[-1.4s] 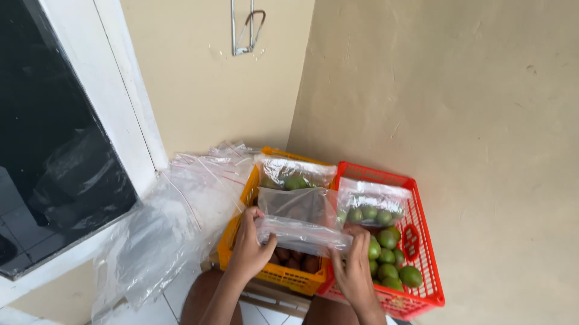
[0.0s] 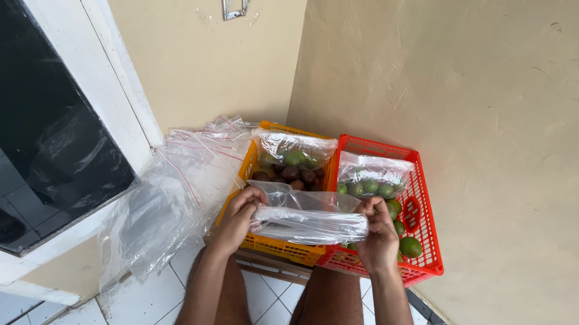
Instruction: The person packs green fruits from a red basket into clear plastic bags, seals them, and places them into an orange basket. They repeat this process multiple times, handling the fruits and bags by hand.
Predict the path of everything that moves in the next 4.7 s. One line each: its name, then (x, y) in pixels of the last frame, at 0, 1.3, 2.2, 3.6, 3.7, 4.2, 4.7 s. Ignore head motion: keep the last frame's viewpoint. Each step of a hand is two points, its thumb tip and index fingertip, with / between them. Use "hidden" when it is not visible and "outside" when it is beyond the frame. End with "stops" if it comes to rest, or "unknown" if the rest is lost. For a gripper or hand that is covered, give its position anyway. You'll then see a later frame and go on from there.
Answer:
clear plastic bag with rolled rim: (308, 219) (308, 209) (305, 205) (291, 204) (294, 205) (298, 186) (291, 187)
left hand: (255, 205)/(264, 204) (257, 206)/(263, 190) (258, 213)/(258, 206) (257, 195)/(251, 189) (257, 194)/(252, 184) (266, 193)/(280, 187) (266, 196)/(272, 179)
right hand: (366, 231)/(371, 210) (362, 213)/(359, 203) (352, 228)/(357, 214) (339, 207)/(352, 205) (348, 201)/(345, 203) (323, 199)/(327, 167) (316, 192)/(306, 191)

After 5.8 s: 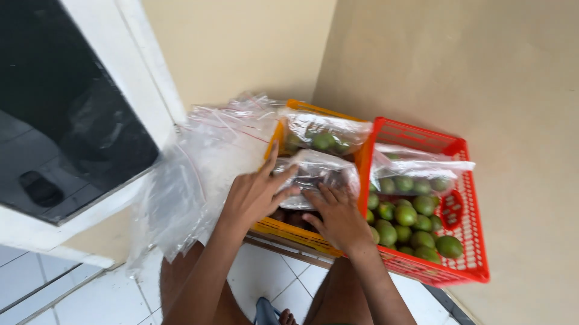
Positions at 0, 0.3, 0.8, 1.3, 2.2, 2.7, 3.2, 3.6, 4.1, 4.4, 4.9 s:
pile of empty clear zip bags: (204, 176) (208, 170) (206, 160) (206, 165) (217, 153) (216, 153) (212, 150) stops
left hand: (296, 192)/(295, 172) (170, 201)/(149, 214) (225, 148)/(191, 151) (235, 171)/(204, 145) (270, 120)/(248, 112) (261, 113)/(256, 93) (291, 176)/(300, 158) (280, 180)/(289, 155) (279, 180)/(293, 152) (280, 175)/(291, 149) (284, 173)/(292, 152)
right hand: (303, 212)/(304, 189) (304, 211)/(302, 191) (304, 210)/(303, 192) (304, 210)/(303, 191) (305, 208)/(305, 189) (305, 207)/(305, 187) (311, 208)/(308, 201) (311, 210)/(310, 199) (293, 200)/(289, 188) (306, 199)/(295, 184) (344, 207)/(335, 198)

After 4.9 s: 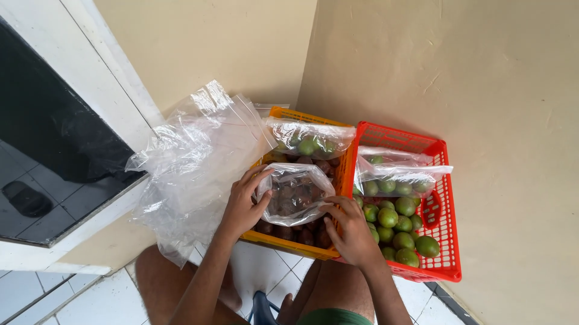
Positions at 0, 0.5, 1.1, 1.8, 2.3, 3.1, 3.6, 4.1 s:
round green fruit: (357, 201) (357, 201) (357, 201) (359, 199) (281, 188) stops
right hand: (329, 219)/(320, 210) (331, 217)/(323, 211) (384, 197)/(379, 185) (355, 204)/(362, 194) (283, 196)/(285, 175) (298, 188)/(293, 173) (385, 218)/(386, 200) (376, 219)/(376, 198)

